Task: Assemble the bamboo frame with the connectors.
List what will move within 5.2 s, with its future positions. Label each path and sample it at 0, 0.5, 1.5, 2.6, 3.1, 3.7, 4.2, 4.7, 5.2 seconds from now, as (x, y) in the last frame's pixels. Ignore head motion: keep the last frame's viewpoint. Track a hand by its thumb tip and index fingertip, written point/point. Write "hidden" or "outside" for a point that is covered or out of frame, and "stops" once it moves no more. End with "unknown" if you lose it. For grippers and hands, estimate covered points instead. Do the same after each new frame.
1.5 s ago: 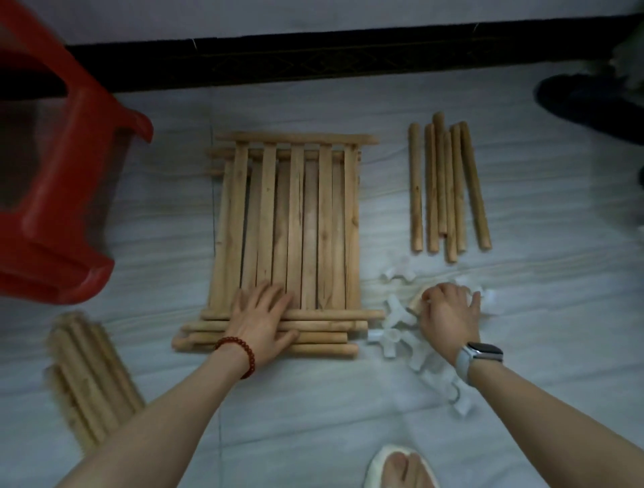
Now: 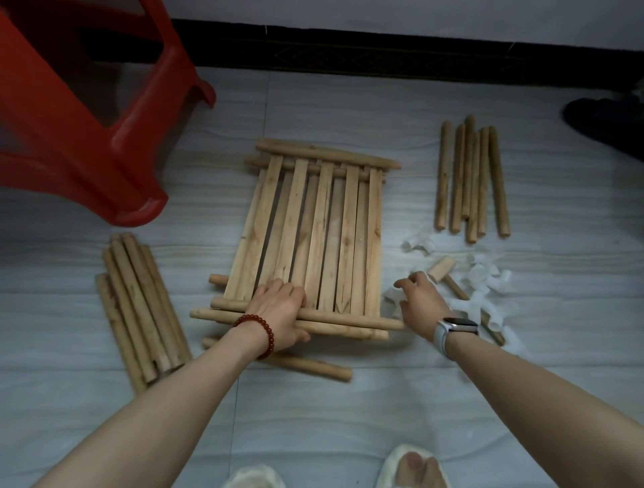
slatted bamboo panel: (317, 231) (313, 238) (318, 217) (322, 206) (322, 208) (322, 211) (323, 223) (319, 223) (314, 231)
white plastic corner connector: (396, 295) (385, 287) (403, 262) (449, 275) (441, 282) (428, 289) (438, 291) (428, 294) (429, 298)
left hand: (314, 330)/(307, 300) (305, 341)/(298, 310) (329, 291)/(320, 274) (336, 279)/(325, 270) (381, 282)/(367, 271) (389, 288)/(377, 288) (410, 293)/(391, 290) (394, 298)/(383, 296) (387, 308)/(375, 305)
right hand: (408, 300)/(398, 283) (393, 281)/(387, 270) (396, 248)/(401, 244) (448, 271)/(444, 269) (448, 254)/(436, 272) (441, 264)/(433, 279) (449, 261)/(442, 282) (429, 260)/(434, 293) (435, 286)/(421, 285)

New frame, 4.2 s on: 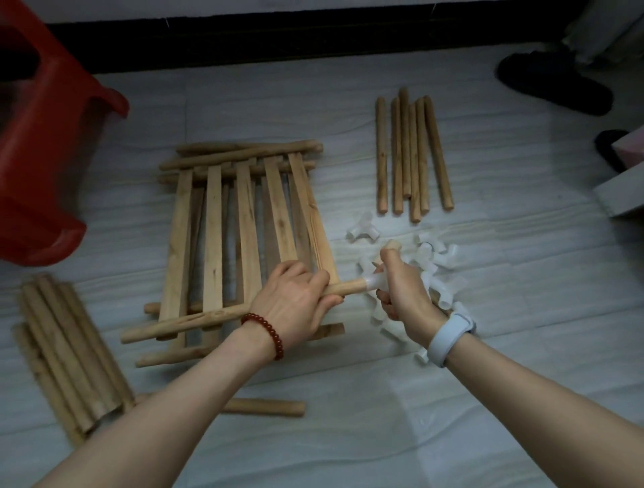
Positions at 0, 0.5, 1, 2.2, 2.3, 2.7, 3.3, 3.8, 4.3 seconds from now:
slatted bamboo panel: (247, 227) (243, 229) (233, 249) (233, 308) (234, 308) (232, 307) (242, 298) (236, 321) (227, 356)
white plastic corner connector: (377, 280) (367, 286) (362, 298) (360, 378) (360, 379) (360, 381) (362, 381) (351, 412) (359, 447)
white plastic corner connector: hidden hidden hidden (385, 324) (387, 319) (350, 267) (341, 239) (363, 229) (367, 229)
left hand: (341, 290)/(325, 289) (330, 296)/(317, 297) (319, 310)/(304, 310) (314, 390)/(310, 380) (317, 391)/(307, 389) (276, 261)/(264, 229) (283, 222)/(260, 182) (292, 206)/(288, 195) (277, 222)/(276, 202)
right hand: (379, 248)/(376, 272) (358, 252)/(371, 284) (356, 282)/(349, 281) (389, 335)/(393, 321) (377, 325)/(388, 312) (339, 273)/(343, 257) (330, 247)/(332, 229) (355, 235)/(355, 224) (361, 225)/(357, 209)

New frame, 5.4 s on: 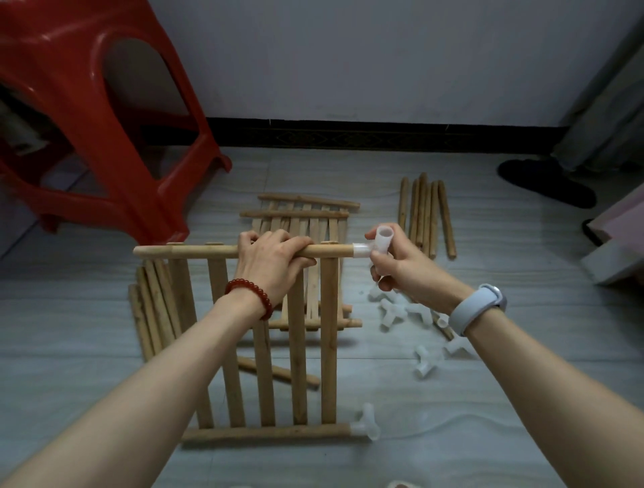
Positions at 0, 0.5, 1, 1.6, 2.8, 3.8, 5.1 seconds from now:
slatted bamboo panel: (262, 347) (259, 347) (278, 329) (311, 339) (313, 316) (324, 317) (327, 321)
white plastic corner connector: (366, 425) (365, 421) (368, 418) hidden (349, 240) (347, 246) (346, 249)
white plastic corner connector: (375, 244) (370, 254) (387, 244) (366, 214) (224, 258) (230, 261) (232, 271)
white plastic corner connector: hidden hidden hidden (395, 309) (321, 354) (303, 448) (299, 449)
left hand: (311, 248)/(312, 233) (306, 248)/(309, 235) (328, 237)/(330, 223) (320, 234)/(314, 229) (230, 296)/(233, 301) (272, 379)/(274, 389) (279, 392)/(285, 401)
right hand: (369, 251)/(363, 239) (355, 269)/(362, 230) (390, 280)/(400, 253) (386, 306)/(392, 296) (310, 363)/(313, 328) (289, 420)/(308, 425) (286, 422)/(297, 438)

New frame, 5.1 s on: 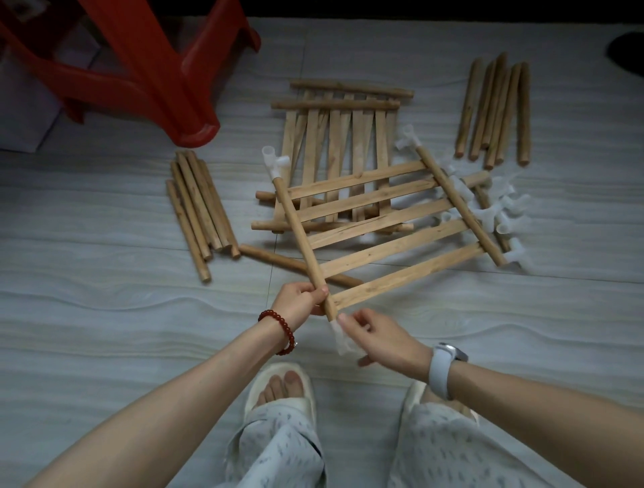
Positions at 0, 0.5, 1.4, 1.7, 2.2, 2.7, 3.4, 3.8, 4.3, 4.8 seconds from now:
slatted bamboo panel: (377, 223) (361, 224) (345, 221) (346, 222) (347, 221) (343, 225) (341, 225) (341, 231) (344, 226) (344, 226)
white plastic corner connector: (409, 139) (408, 142) (420, 146) (421, 147) (421, 146) (418, 147) (415, 149) (410, 151) stops
white plastic corner connector: (274, 162) (266, 158) (289, 146) (290, 148) (290, 149) (284, 153) (281, 152) (281, 150) stops
white plastic corner connector: (345, 338) (296, 327) (260, 304) (260, 306) (262, 306) (256, 309) (255, 309) hidden hidden hidden
white plastic corner connector: (517, 254) (517, 254) (501, 286) (492, 298) (471, 304) (463, 300) (458, 297) (459, 309) (459, 300) (459, 291)
left hand: (324, 288)/(330, 297) (285, 275)/(291, 283) (399, 270)/(398, 254) (402, 272)/(397, 258) (404, 271)/(400, 258) (387, 273)/(395, 263) (395, 277)/(400, 266) (409, 201)/(404, 177) (403, 190)/(385, 160) (399, 188)/(382, 162)
right hand: (333, 314)/(343, 329) (350, 307)/(351, 294) (487, 294)/(493, 281) (475, 304)/(484, 291) (449, 308)/(469, 306) (451, 292)/(455, 312) (443, 295)/(449, 294) (486, 194)/(481, 193) (460, 138)/(460, 128) (473, 126)/(484, 120)

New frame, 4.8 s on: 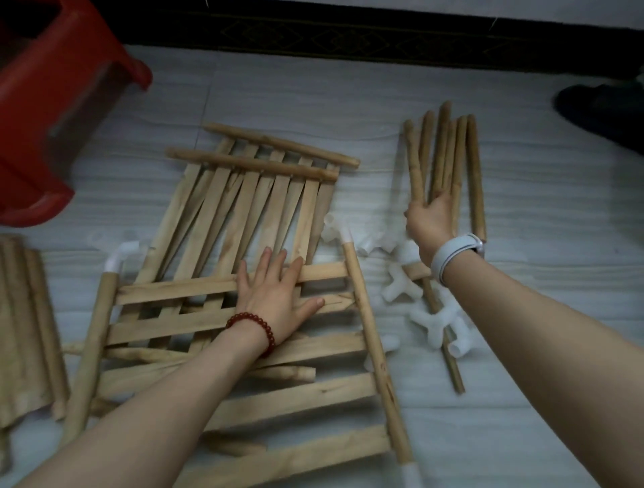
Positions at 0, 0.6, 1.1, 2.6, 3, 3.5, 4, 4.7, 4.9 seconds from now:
slatted bamboo panel: (236, 362) (243, 364) (245, 361) outside hidden hidden hidden outside outside
white plastic corner connector: (335, 228) (332, 246) (323, 250) hidden hidden hidden hidden outside outside
white plastic corner connector: (119, 251) (85, 273) (73, 270) hidden hidden hidden hidden hidden hidden
white plastic corner connector: (411, 477) outside hidden hidden hidden hidden hidden hidden hidden
bamboo rod: (416, 181) (255, 290) (184, 438) outside outside (263, 342) hidden outside (336, 466)
left hand: (322, 293)/(301, 249) (105, 433)/(93, 389) outside/(94, 462) unknown
right hand: (417, 203)/(431, 191) (292, 372)/(284, 358) outside/(226, 465) unknown

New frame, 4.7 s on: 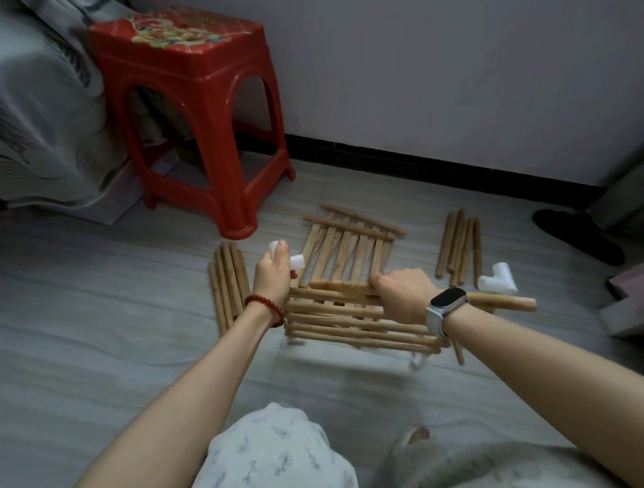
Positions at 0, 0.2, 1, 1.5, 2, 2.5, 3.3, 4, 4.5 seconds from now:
slatted bamboo panel: (372, 320) (371, 305) (369, 303) (370, 304) (371, 307) (379, 304) (379, 300) (377, 296) (381, 300)
white plastic corner connector: (419, 359) (418, 341) (414, 335) (415, 331) (419, 336) (439, 335) (445, 332) (443, 331) (448, 338)
white plastic corner connector: (288, 258) (293, 244) (292, 249) (293, 258) (294, 256) (282, 258) (286, 247) (284, 241) (287, 241)
white plastic corner connector: (498, 281) (492, 261) (492, 260) (494, 262) (494, 265) (487, 266) (473, 274) (533, 240) (494, 275)
bamboo rod: (423, 295) (417, 282) (410, 266) (406, 273) (402, 274) (392, 275) (383, 273) (381, 264) (386, 270)
left hand: (280, 238)/(292, 259) (285, 225)/(296, 246) (288, 227)/(298, 251) (292, 236)/(298, 260) (294, 236)/(298, 254) (415, 282)/(401, 270) (416, 286)/(412, 274) (415, 269)/(407, 263) (408, 283)/(407, 273)
right hand: (378, 291)/(375, 288) (380, 277)/(378, 275) (359, 259)/(364, 260) (349, 268)/(353, 273) (349, 266)/(345, 270) (485, 248)/(477, 273) (466, 258)/(484, 258) (503, 244)/(501, 221) (495, 254)/(485, 255)

